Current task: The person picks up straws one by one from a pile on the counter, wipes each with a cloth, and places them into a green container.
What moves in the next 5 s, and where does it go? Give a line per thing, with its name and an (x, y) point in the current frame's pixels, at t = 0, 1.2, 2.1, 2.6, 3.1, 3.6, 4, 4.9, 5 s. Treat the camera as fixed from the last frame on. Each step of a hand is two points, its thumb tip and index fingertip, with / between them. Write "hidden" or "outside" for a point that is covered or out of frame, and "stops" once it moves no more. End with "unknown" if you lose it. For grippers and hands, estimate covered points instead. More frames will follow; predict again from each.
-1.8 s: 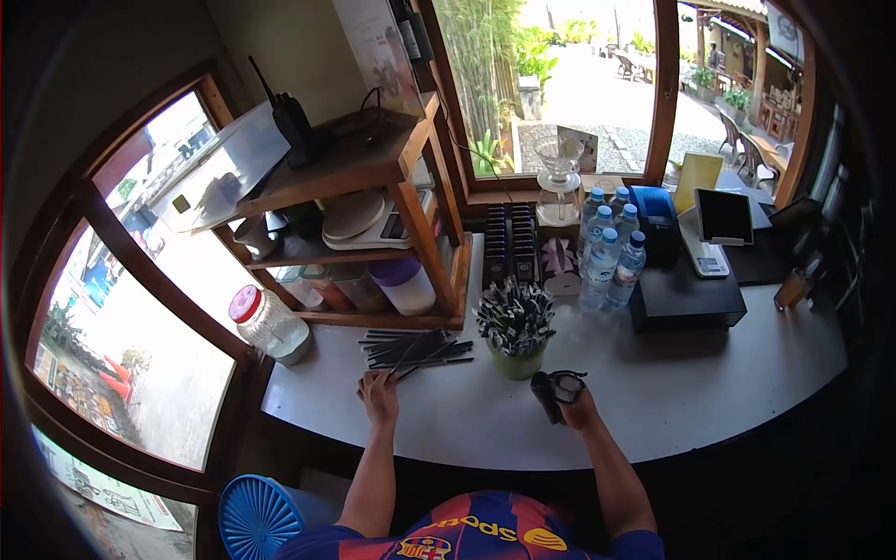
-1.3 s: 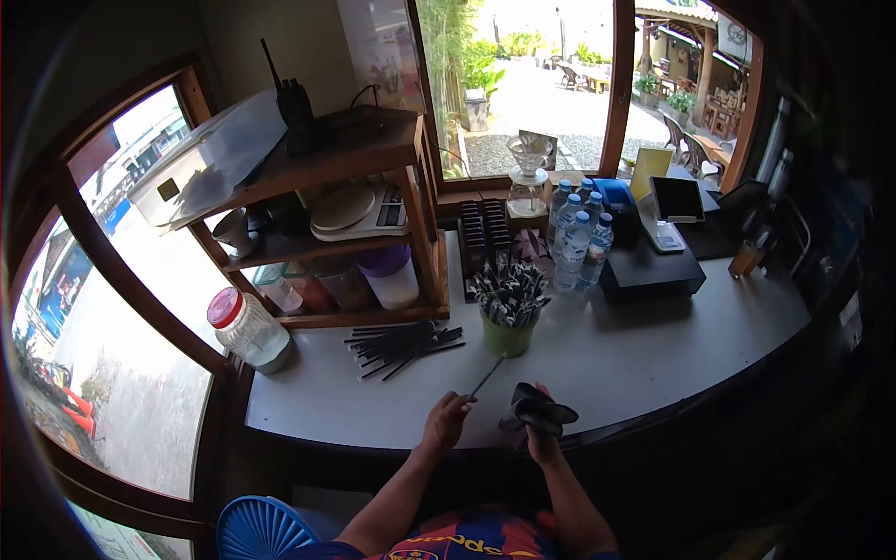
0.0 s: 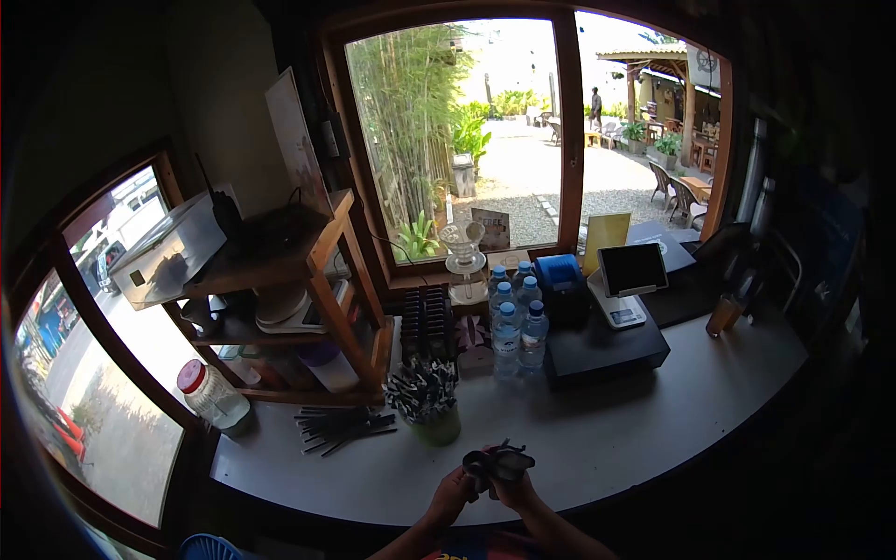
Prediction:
dark grey cloth: (498, 463) (507, 442) (532, 415) (475, 472) (477, 471) (476, 465) (475, 464) (410, 487) (407, 484)
black wrapped straw: (490, 459) (467, 413) (495, 453) (463, 479) (455, 445) (422, 374) hidden hidden hidden
black wrapped straw: hidden hidden hidden hidden hidden hidden hidden (385, 445) (425, 473)
left hand: (472, 467)/(486, 474) (470, 438)/(472, 424) (481, 487)/(487, 482) (474, 486)/(473, 472) (453, 442)/(445, 440) (424, 389)/(418, 373) (436, 410)/(426, 382) (358, 464)/(361, 462) (394, 492)/(400, 491)
right hand: (479, 469)/(479, 457) (504, 439)/(487, 437) (511, 418)/(516, 400) (478, 460)/(468, 454) (478, 472)/(469, 464) (477, 469)/(469, 459) (476, 467)/(469, 457) (406, 493)/(422, 469) (393, 481)/(407, 464)

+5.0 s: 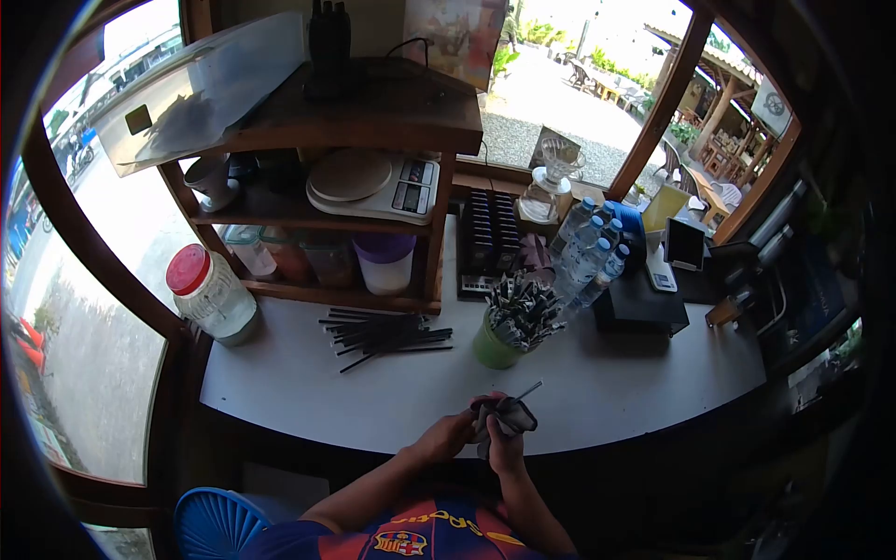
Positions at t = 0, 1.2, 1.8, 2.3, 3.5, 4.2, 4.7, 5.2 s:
dark grey cloth: (503, 417) (576, 389) (534, 396) (528, 390) (560, 384) (540, 415) (597, 400) (636, 370)
black wrapped straw: (510, 403) (566, 384) (615, 344) (563, 298) hidden hidden hidden hidden
left hand: (475, 424)/(476, 423) (554, 395)/(547, 373) (622, 348)/(599, 346) (569, 300)/(561, 285) (419, 362)/(413, 347) (407, 364)/(403, 344) stops
right hand: (492, 416)/(495, 394) (576, 380)/(569, 373) (541, 386)/(526, 383) (525, 399)/(519, 384) (560, 378)/(566, 366) (550, 412)/(552, 393) (626, 377)/(612, 365) (655, 361)/(653, 352)

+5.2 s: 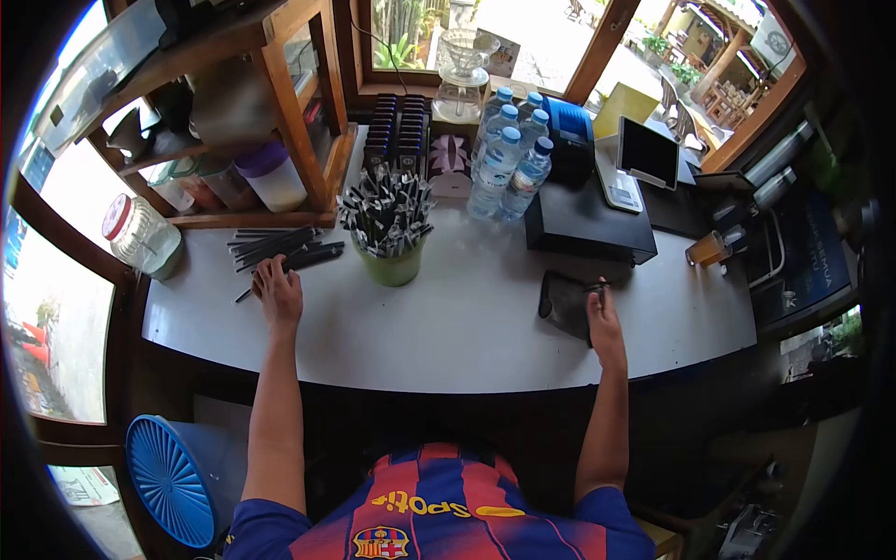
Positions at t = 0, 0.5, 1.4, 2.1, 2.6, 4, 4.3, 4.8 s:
dark grey cloth: (568, 302) (522, 312) (361, 357) (359, 332) (437, 338) (454, 294) (466, 298) (449, 306)
black wrapped straw: (256, 287) (251, 303) (327, 370) (373, 320) hidden hidden hidden hidden
black wrapped straw: hidden hidden hidden hidden hidden (306, 261) (309, 268) (321, 283)
left hand: (289, 274)/(281, 257) (285, 275)/(283, 264) (333, 376)/(332, 365) (352, 363)/(364, 362) (434, 330)/(436, 315) (291, 255)/(284, 247) (285, 279)/(281, 270) (293, 290)/(291, 290)
right hand: (592, 292)/(597, 282) (494, 319)/(510, 296) (359, 366)/(373, 346) (358, 352)/(357, 326) (430, 341)/(421, 333) (457, 303)/(457, 286) (469, 294)/(473, 283) (453, 313)/(456, 299)

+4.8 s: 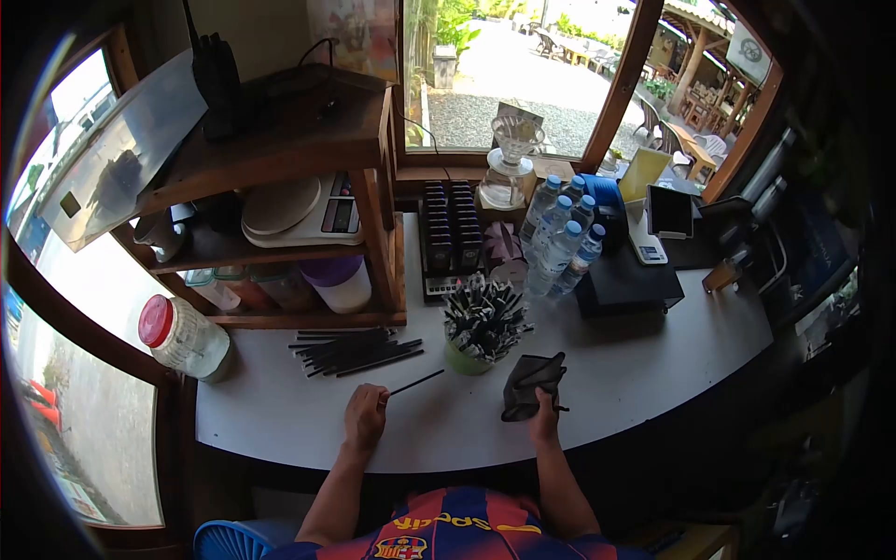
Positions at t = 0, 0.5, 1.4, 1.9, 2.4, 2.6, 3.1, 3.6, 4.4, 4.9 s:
dark grey cloth: (532, 384) (575, 372) (645, 252) (524, 399) (491, 406) (492, 408) (558, 378) (620, 356) (564, 388) (566, 378)
black wrapped straw: (413, 384) (539, 389) (541, 364) (499, 422) (462, 427) (481, 422) (526, 407) (573, 392) (614, 367) (496, 307)
left hand: (387, 394)/(384, 394) (536, 387)/(533, 393) (554, 366)/(546, 351) (496, 424)/(495, 420) (454, 426)/(457, 430) (468, 427)/(467, 426) (527, 413)/(523, 416) (571, 398)/(571, 406) (610, 365)/(606, 362) (490, 316)/(492, 292)
right hand: (538, 390)/(535, 376) (577, 370)/(572, 358) (645, 249)/(660, 229) (530, 393)/(530, 381) (498, 399)/(498, 392) (488, 407)/(490, 396) (560, 373)/(557, 367) (617, 351)/(611, 343) (565, 388)/(556, 388) (566, 379)/(563, 375)

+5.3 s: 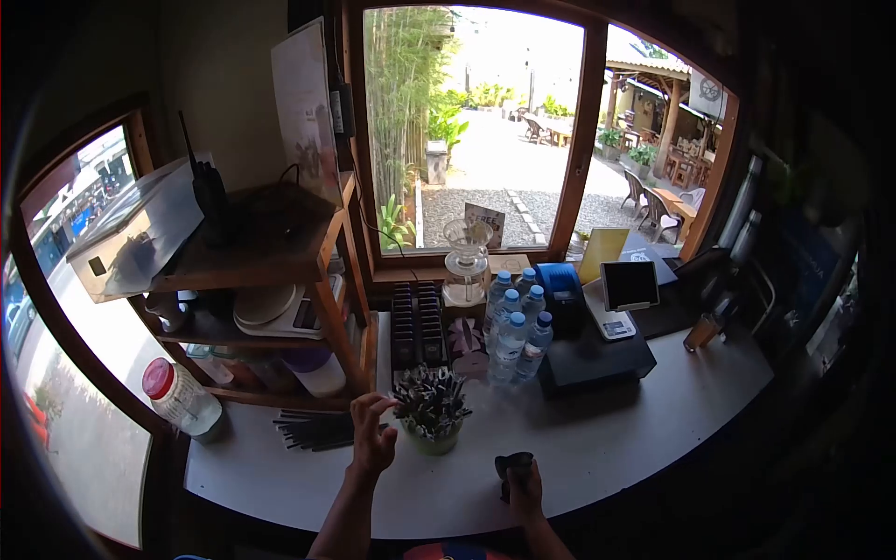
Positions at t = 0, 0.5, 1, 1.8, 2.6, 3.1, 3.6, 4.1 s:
dark grey cloth: (512, 469) (490, 484) (476, 484) (587, 449) (610, 427) (572, 441) (572, 432) (575, 429)
black wrapped straw: hidden (358, 449) (397, 471) (540, 478) (572, 467) (572, 425) (563, 416) hidden
left hand: (401, 421)/(394, 401) (342, 458)/(337, 449) (373, 477)/(371, 476) (531, 479)/(526, 474) (564, 472)/(565, 479) (559, 463)/(562, 471) (554, 456)/(560, 463) (546, 464)/(550, 469)
right hand: (510, 469)/(514, 465) (493, 487)/(502, 476) (496, 483)/(477, 470) (588, 438)/(584, 437) (608, 415)/(607, 414) (589, 443)/(568, 432) (584, 438)/(568, 421) (576, 427)/(571, 414)

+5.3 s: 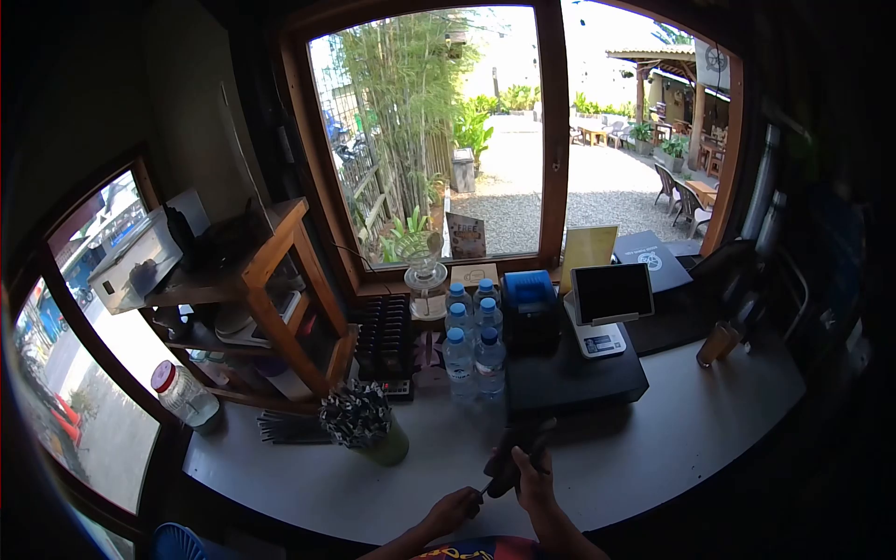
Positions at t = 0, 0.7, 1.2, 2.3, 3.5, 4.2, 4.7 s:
dark grey cloth: (515, 454) (471, 469) (468, 472) (470, 461) (399, 504) (381, 495) (446, 495)
black wrapped straw: (486, 489) hidden hidden (352, 401) hidden hidden hidden
black wrapped straw: hidden hidden hidden hidden (312, 457) (398, 487) (451, 489)
left hand: (476, 496)/(480, 502) (455, 495)/(457, 488) (460, 462)/(460, 454) (347, 422)/(349, 400) (295, 471)/(297, 472) (363, 499)/(371, 505) (421, 498)/(428, 508)
right hand: (513, 450)/(515, 437) (463, 478)/(463, 465) (463, 471)/(455, 469) (470, 465)/(469, 458) (400, 508)/(406, 494) (371, 502)/(390, 479) (435, 502)/(439, 490)

